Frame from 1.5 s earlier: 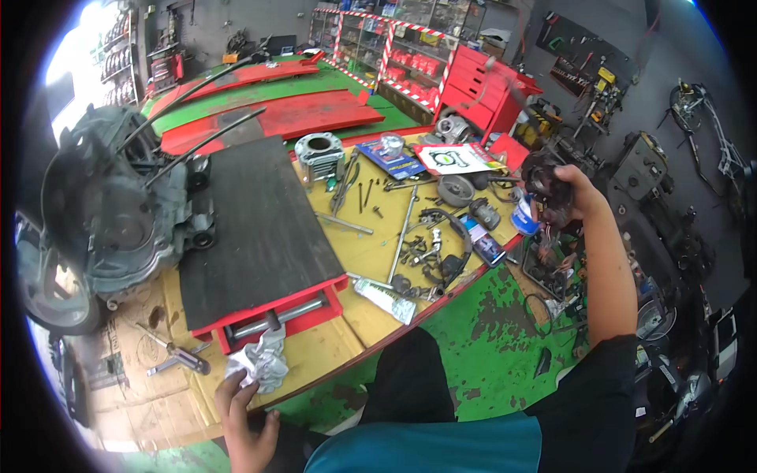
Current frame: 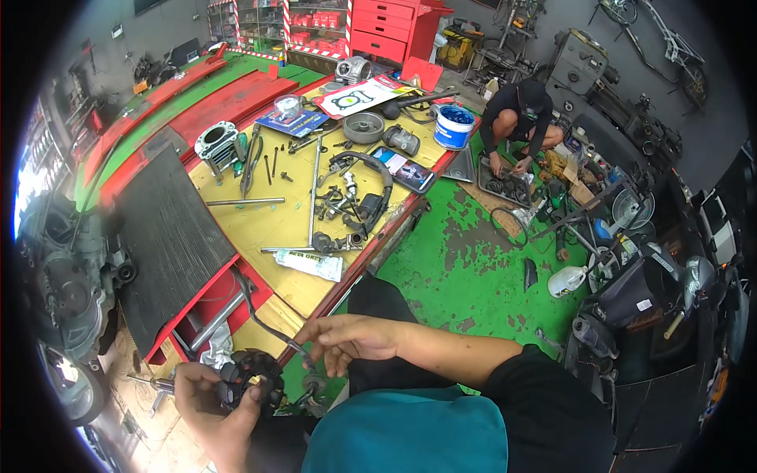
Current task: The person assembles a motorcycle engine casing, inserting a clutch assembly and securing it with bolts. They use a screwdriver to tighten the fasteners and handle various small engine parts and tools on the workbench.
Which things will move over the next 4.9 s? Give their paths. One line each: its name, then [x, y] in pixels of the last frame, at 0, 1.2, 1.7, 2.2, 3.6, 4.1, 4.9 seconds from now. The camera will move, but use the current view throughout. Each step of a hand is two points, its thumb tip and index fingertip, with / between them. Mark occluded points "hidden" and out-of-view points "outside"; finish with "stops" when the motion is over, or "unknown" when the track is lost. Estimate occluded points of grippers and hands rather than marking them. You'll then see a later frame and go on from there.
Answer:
black stator coil with cable: [251, 382] [144, 435] [206, 385] [233, 361] [252, 353] [282, 353] [313, 330]
right hand: [321, 336]/[298, 341] [287, 411]/[254, 393] [278, 411]/[244, 373] [271, 393]/[234, 341] [278, 366]/[259, 334] [304, 355]/[279, 330] [333, 335]/[306, 309]

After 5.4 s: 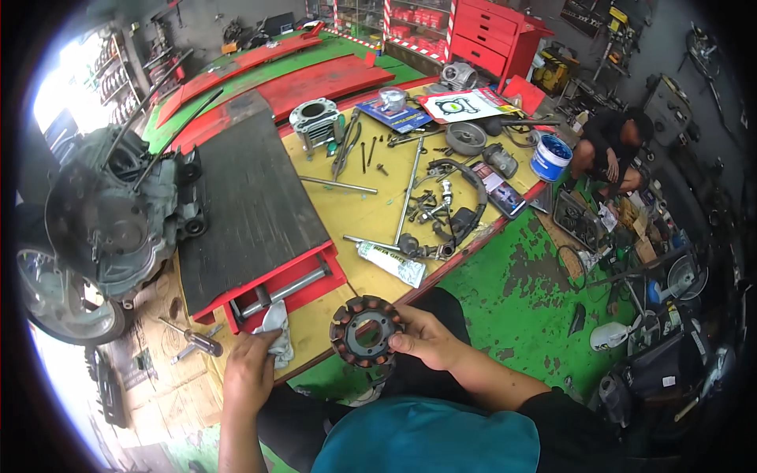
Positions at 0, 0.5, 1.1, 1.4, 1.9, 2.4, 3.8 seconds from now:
black stator coil with cable: [367, 331] [378, 342] [389, 344] [377, 334] [334, 316] [221, 271] [131, 324]
crumpled white rag: [277, 333] [275, 338] [272, 340] [267, 342] [269, 339] [235, 369] [208, 394]
left hand: [270, 360]/[274, 340] [273, 360]/[278, 344] [276, 356]/[278, 338] [288, 357]/[285, 336] [289, 366]/[286, 343] [252, 378]/[238, 350] [167, 338]/[83, 317]
right hand: [389, 339]/[364, 307] [406, 346]/[368, 308] [416, 356]/[376, 318] [403, 345]/[373, 299] [358, 337]/[330, 268] [209, 274]/[224, 187] [186, 287]/[186, 276]

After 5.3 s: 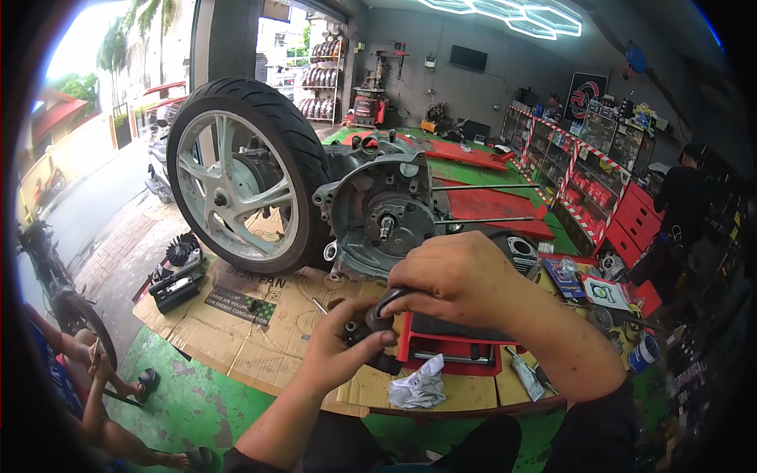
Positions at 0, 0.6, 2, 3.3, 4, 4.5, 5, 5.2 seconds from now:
black stator coil with cable: [369, 341] [376, 352] [399, 381] [382, 355] [360, 333] [371, 335] [372, 328] [379, 311]
left hand: [391, 338]/[370, 291] [398, 341]/[386, 317] [435, 378]/[418, 346] [404, 347]/[391, 321] [380, 318]/[368, 298] [390, 321]/[377, 300] [384, 315]/[372, 289] [397, 295]/[383, 272]
right hand: [394, 308]/[401, 284] [486, 255]/[478, 237] [419, 217]/[400, 220] [411, 201]/[413, 217] [438, 164]/[440, 156] [409, 162]/[430, 166] [401, 148]/[417, 153] [410, 136]/[418, 142]

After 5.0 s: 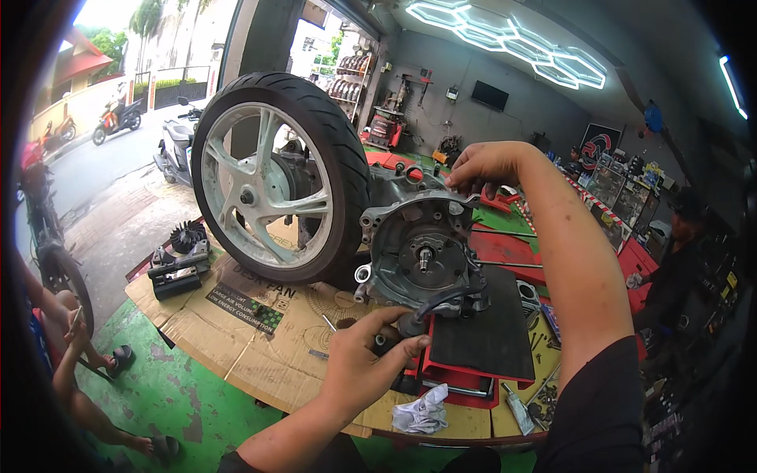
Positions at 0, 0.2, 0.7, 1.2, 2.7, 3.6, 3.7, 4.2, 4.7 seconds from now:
black stator coil with cable: [396, 352] [404, 337] [368, 330] [375, 328] [404, 302] [414, 285] [413, 285] [412, 283] [415, 278]
left hand: [416, 342]/[406, 316] [436, 324]/[421, 301] [390, 299]/[379, 286] [401, 295]/[389, 279] [448, 232]/[425, 249] [457, 219]/[436, 232] [456, 219]/[434, 231] [436, 297]/[401, 263] [407, 287]/[397, 264]
right hand: [446, 184]/[458, 191] [454, 173]/[460, 180] [444, 190]/[440, 190] [448, 156]/[456, 145] [432, 280]/[438, 252] [463, 209]/[448, 194] [461, 204]/[446, 193] [460, 198]/[447, 188] [459, 199]/[448, 187]

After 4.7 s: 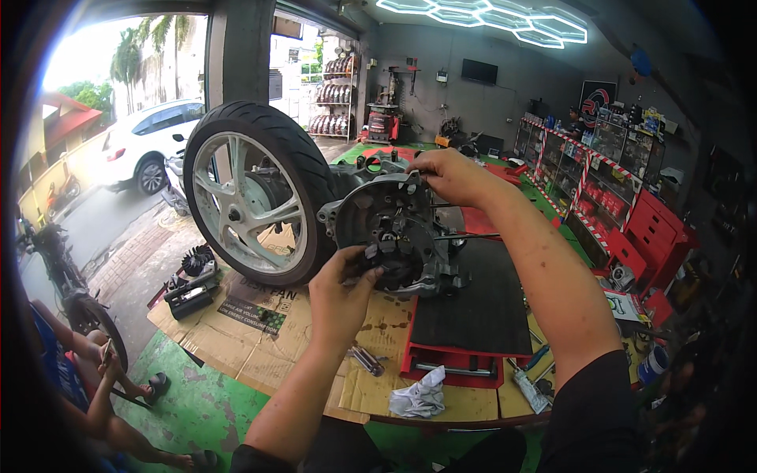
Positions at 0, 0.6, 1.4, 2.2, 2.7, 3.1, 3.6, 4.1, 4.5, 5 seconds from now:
black stator coil with cable: [384, 264] [385, 264] [381, 245] [385, 249] [396, 250] stops
long blue-handled screwdriver: [548, 345] [548, 345] [548, 345] [548, 345] [548, 345] [548, 345] [548, 345] [548, 345] [548, 345] [582, 357]
left hand: [375, 273]/[364, 253] [370, 266]/[360, 246] [365, 250]/[356, 229] [382, 237]/[371, 208] [400, 199]/[394, 195] [386, 187]/[371, 184] [377, 180]/[361, 166] [361, 181]/[358, 166] [402, 206]/[391, 189] [389, 196]/[387, 188]
right hand: [420, 180]/[408, 171] [422, 181]/[407, 171] [421, 168]/[407, 162] [419, 180]/[410, 173] [421, 194]/[415, 163] [484, 224]/[484, 188] [614, 330]/[613, 323] [559, 364]/[556, 352] [527, 357]/[532, 358] [581, 351]/[581, 352]

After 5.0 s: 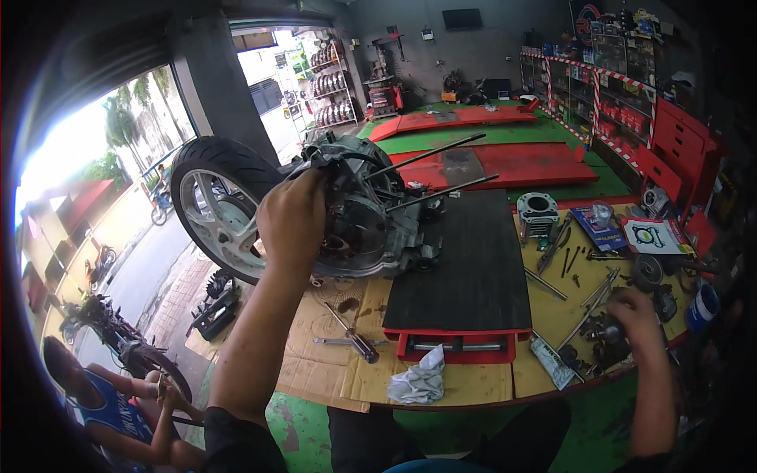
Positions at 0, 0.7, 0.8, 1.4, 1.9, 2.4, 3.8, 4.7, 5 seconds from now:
long blue-handled screwdriver: [609, 317] [529, 301] [475, 293] [411, 254] [413, 246] [402, 247] [396, 246] [412, 204] [406, 191]
left hand: [317, 185]/[316, 177] [307, 185]/[294, 178] [302, 187]/[291, 174] [297, 182]/[312, 158] [296, 183]/[314, 158] [293, 174]/[312, 156] [304, 177]/[308, 165] [303, 171]/[317, 159] [305, 168]/[320, 156]
right hand: [608, 309]/[609, 308] [556, 378]/[562, 330] [512, 357]/[516, 311] [448, 316]/[446, 273] [449, 311]/[446, 264] [437, 321]/[432, 268] [425, 327]/[428, 275] [476, 246]/[461, 206] [484, 225]/[456, 179]

